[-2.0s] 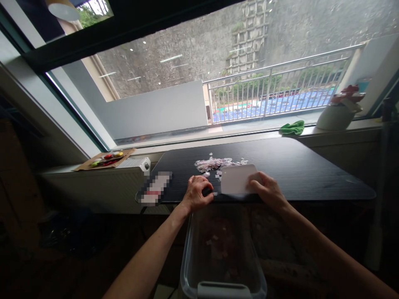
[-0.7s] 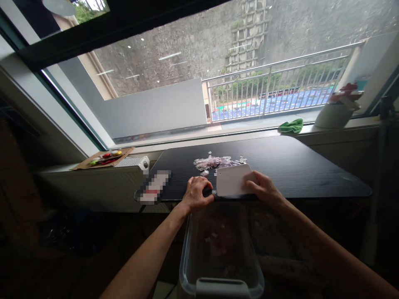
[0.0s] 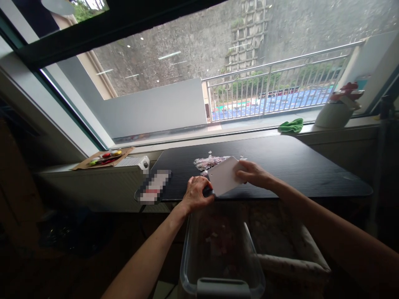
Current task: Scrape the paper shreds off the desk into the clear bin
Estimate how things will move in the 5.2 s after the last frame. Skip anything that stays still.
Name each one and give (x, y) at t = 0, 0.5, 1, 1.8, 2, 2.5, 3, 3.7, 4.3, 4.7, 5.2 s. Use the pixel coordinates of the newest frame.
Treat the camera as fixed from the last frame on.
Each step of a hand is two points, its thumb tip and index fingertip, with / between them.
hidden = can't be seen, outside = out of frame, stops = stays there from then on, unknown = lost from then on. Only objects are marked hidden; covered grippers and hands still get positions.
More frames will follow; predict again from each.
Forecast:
white plastic scraper card: (225, 176) (227, 172) (226, 178) (223, 179) (224, 179) (247, 161) (236, 164) (219, 160) (218, 165) (232, 163) (233, 166)
pile of paper shreds: (209, 163) (209, 163) (209, 163) (209, 163) (209, 163) (209, 163) (209, 164) (200, 167) (201, 167) (208, 165) (209, 165)
left hand: (213, 196)/(212, 189) (213, 196)/(212, 190) (208, 196)/(210, 194) (202, 189)/(204, 193) (199, 185)/(201, 189) (196, 179)/(199, 182) stops
right hand: (237, 174)/(236, 172) (238, 173)/(237, 171) (236, 177)/(235, 176) (233, 179)/(233, 178) (234, 179)/(233, 178) (256, 166)/(255, 165) (245, 168)/(245, 168) (228, 164)/(226, 163) (230, 167)/(227, 166) (242, 167)/(241, 166) (245, 169)/(244, 169)

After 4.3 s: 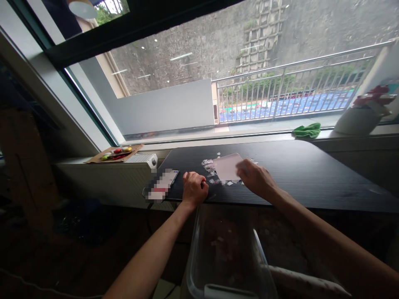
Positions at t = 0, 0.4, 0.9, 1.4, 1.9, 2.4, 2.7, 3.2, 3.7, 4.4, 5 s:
white plastic scraper card: (228, 167) (242, 166) (244, 169) (261, 174) (292, 182) (284, 184) (284, 186) (286, 173) (273, 172) (279, 176) (296, 172)
pile of paper shreds: (210, 169) (217, 167) (217, 167) (227, 167) stops
left hand: (203, 183)/(206, 183) (203, 183)/(206, 184) (203, 183)/(206, 184) (204, 182)/(206, 184) (218, 183)/(221, 181) (260, 205)/(260, 201) (259, 204)/(263, 203) (238, 185)/(242, 185) (214, 185)/(217, 183) (215, 186)/(218, 184) (227, 190)/(232, 187)
right hand: (240, 170)/(237, 169) (253, 171)/(252, 170) (256, 173)/(255, 173) (277, 178)/(275, 179) (305, 184)/(304, 183) (296, 186)/(295, 185) (299, 188)/(294, 185) (301, 178)/(297, 175) (287, 175)/(286, 176) (296, 181)/(297, 182) (314, 178)/(312, 179)

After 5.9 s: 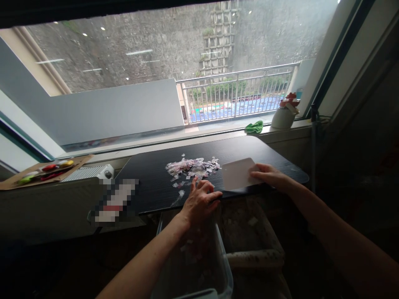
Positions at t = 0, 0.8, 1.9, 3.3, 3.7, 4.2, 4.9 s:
white plastic scraper card: (239, 174) (204, 174) (200, 177) (199, 175) (217, 173) (212, 183) (193, 197)
left hand: (217, 201)/(222, 195) (169, 187)/(172, 184) (175, 193)/(177, 194) (175, 195)/(176, 195) (174, 194)/(176, 194) stops
right hand: (248, 175)/(247, 173) (214, 178)/(213, 176) (209, 179)/(209, 178) (208, 178)/(208, 177) (225, 179)/(226, 178) (222, 192)/(222, 191) (205, 207)/(201, 206)

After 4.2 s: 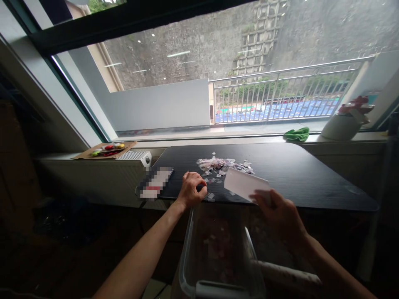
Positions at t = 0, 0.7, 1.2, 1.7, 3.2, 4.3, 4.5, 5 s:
white plastic scraper card: (246, 185) (227, 194) (230, 180) (229, 182) (225, 183) (234, 168) (232, 170) (232, 172)
left hand: (204, 187)/(206, 188) (204, 186)/(206, 187) (202, 184)/(205, 186) (204, 185)/(205, 186) (203, 185)/(205, 186) (200, 183)/(204, 180) stops
right hand: (258, 196)/(257, 196) (239, 207)/(234, 205) (241, 178)/(240, 175) (239, 181)/(238, 179) (235, 185)/(234, 180) (243, 173)/(243, 170) stops

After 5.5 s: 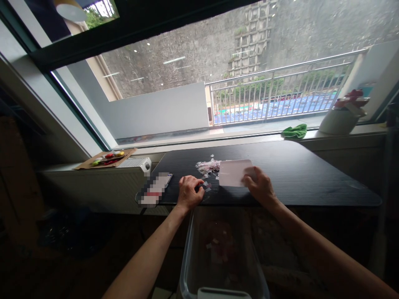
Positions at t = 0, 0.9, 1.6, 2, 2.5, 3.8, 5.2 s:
white plastic scraper card: (236, 173) (225, 180) (223, 182) (232, 180) (230, 184) (230, 185) (225, 176)
right hand: (246, 177)/(246, 174) (237, 183)/(237, 180) (233, 184)/(236, 183) (243, 184)/(243, 184) (241, 188)/(242, 187) (240, 189)/(242, 187) (234, 180)/(235, 178)

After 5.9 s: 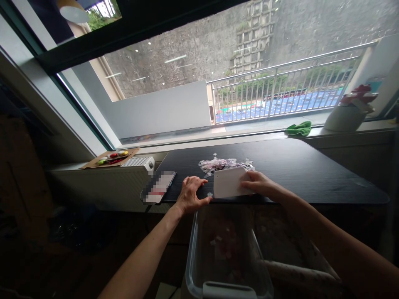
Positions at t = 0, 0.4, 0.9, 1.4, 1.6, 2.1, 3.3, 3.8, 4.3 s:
white plastic scraper card: (231, 182) (230, 182) (227, 177) (225, 182) (226, 179) (228, 183) (251, 174) (254, 175) (251, 174)
left hand: (208, 198)/(208, 183) (208, 198)/(208, 183) (204, 194)/(206, 184) (202, 195)/(206, 185) (202, 194)/(206, 185) (202, 194)/(206, 185) (203, 194)/(206, 186) (202, 192)/(206, 185) (220, 192)/(224, 189)
right hand: (240, 187)/(238, 183) (238, 185)/(239, 182) (235, 181)/(234, 177) (234, 184)/(234, 181) (235, 183)/(235, 179) (236, 186)/(236, 183) (261, 179)/(262, 177) (265, 180)/(265, 179) (262, 179)/(262, 178)

